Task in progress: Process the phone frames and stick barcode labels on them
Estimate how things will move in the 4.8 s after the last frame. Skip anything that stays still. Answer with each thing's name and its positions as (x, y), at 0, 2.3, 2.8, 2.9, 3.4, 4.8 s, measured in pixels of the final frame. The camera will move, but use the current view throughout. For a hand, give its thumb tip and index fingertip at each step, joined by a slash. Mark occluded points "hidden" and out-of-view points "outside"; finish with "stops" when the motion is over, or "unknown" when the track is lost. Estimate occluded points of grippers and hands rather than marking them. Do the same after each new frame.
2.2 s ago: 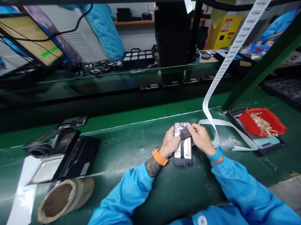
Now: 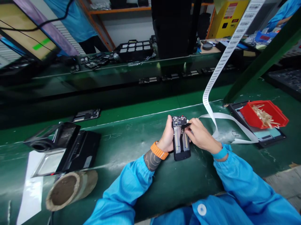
black phone frame: (181, 138) (187, 142) (194, 115) (198, 113) (207, 112) (169, 132)
long white barcode label strip: (206, 94) (206, 94) (206, 94) (206, 94) (216, 76) (211, 96)
left hand: (170, 115)/(188, 123) (177, 118)/(191, 124) (177, 95)/(195, 103) (186, 91)/(203, 101) (195, 90)/(216, 102) (168, 112)/(177, 115)
right hand: (187, 130)/(187, 134) (181, 133)/(181, 137) (274, 107)/(269, 111) (271, 107)/(270, 113) (223, 107)/(224, 103) (182, 138)/(185, 137)

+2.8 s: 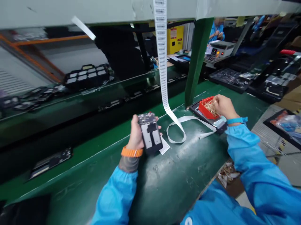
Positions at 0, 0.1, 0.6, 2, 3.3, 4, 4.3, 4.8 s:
black phone frame: (150, 133) (156, 129) (164, 125) (130, 160) (127, 154) (72, 191) stops
black phone frame: (51, 162) (51, 162) (51, 162) (51, 162) (51, 162) (51, 162) (71, 148) (93, 132)
long white barcode label strip: (165, 99) (165, 99) (166, 90) (161, 111) stops
small white sticker sheet: (164, 146) (164, 146) (164, 146) (164, 146) (158, 149) stops
left hand: (136, 117)/(156, 118) (144, 110)/(163, 114) (153, 107)/(173, 111) (132, 136)/(140, 137) (110, 145)/(121, 147) (91, 177)/(90, 165) unknown
right hand: (213, 103)/(212, 106) (214, 102)/(216, 106) (181, 114)/(180, 110) (144, 161)/(150, 157) (155, 149)/(157, 146) (165, 142)/(166, 143) (165, 141)/(166, 143) (161, 146)/(162, 144)

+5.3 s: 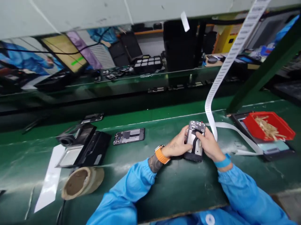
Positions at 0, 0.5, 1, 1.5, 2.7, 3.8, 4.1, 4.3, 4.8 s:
black phone frame: (195, 141) (187, 143) (186, 143) (185, 147) (186, 144) (186, 148) (186, 148) (179, 137) (200, 111)
long white barcode label strip: (209, 102) (209, 102) (209, 102) (209, 102) (209, 102) (209, 102) (209, 102) (209, 102) (215, 88)
left hand: (193, 146)/(193, 125) (191, 131)/(189, 129) (188, 128)/(189, 130) (189, 128)/(195, 129) (179, 122)/(196, 132) unknown
right hand: (194, 132)/(195, 125) (191, 137)/(192, 123) (192, 138)/(189, 137) (192, 138)/(192, 139) (191, 137)/(191, 141) (187, 140)/(186, 143) (184, 142)/(184, 148) (223, 133)/(223, 136) (272, 122)/(273, 124)

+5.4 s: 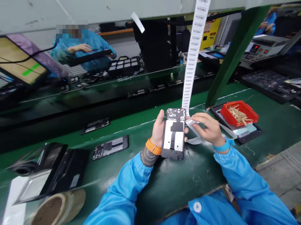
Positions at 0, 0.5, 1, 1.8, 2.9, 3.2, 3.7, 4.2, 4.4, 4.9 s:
black phone frame: (174, 134) (178, 139) (177, 136) (164, 131) (150, 134) (148, 133) (149, 134) (144, 128) (139, 127) (157, 128)
long white barcode label strip: (186, 101) (185, 98) (178, 100) (185, 105) stops
small white barcode label: hidden hidden hidden (178, 131) (157, 153) (157, 152) (153, 155) hidden hidden hidden
left hand: (163, 109)/(189, 117) (170, 116)/(194, 125) (165, 112)/(187, 118) (156, 121)/(162, 119) (151, 120)/(154, 123) (149, 120)/(151, 123) (147, 119)/(152, 124) (132, 116)/(143, 124) (129, 117)/(144, 115) (142, 119)/(156, 114)
right hand: (194, 123)/(190, 119) (193, 124)/(191, 120) (200, 121)/(200, 121) (178, 130)/(181, 131) (156, 149)/(161, 151) (158, 146)/(162, 149) (153, 151)/(155, 153) (171, 130)/(173, 129) (173, 129)/(171, 124) (176, 127)/(176, 127)

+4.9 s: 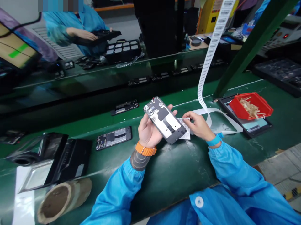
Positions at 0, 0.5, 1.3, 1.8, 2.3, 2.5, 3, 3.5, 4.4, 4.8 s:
black phone frame: (165, 120) (167, 134) (167, 135) (163, 129) (170, 127) (172, 130) (170, 131) (170, 129) (168, 127) (163, 121)
small white sticker sheet: (185, 129) (186, 131) (182, 133) (175, 130) stops
left hand: (149, 109)/(164, 104) (168, 136)/(176, 128) (162, 115)/(181, 124) (151, 111)/(171, 116) (156, 110)/(174, 110) (166, 111)/(176, 113) (167, 112)/(169, 116) (166, 112)/(165, 114) (169, 116)/(161, 115) (168, 118)/(160, 114)
right hand: (184, 119)/(183, 120) (184, 120)/(184, 122) (183, 121)/(181, 124) (181, 122)/(182, 125) (170, 131)/(175, 132) (172, 128)/(175, 130) (175, 126)/(178, 128) (175, 127)/(177, 128) (173, 127)/(177, 127) (174, 130)/(178, 131)

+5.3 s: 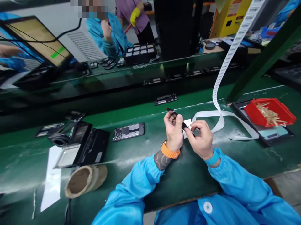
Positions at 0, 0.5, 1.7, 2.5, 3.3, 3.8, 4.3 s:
black phone frame: (182, 124) (183, 125) (181, 120) (183, 121) (182, 126) (124, 73) (127, 71)
left hand: (179, 113)/(172, 112) (179, 115)/(173, 112) (182, 116)/(174, 112) (180, 116)/(172, 111) (170, 117)/(175, 120) (132, 69)/(129, 69) (156, 71)/(154, 70)
right hand: (187, 128)/(190, 128) (190, 124)/(191, 124) (189, 124)/(191, 127) (188, 127)/(187, 127) (193, 133)/(191, 133) unknown

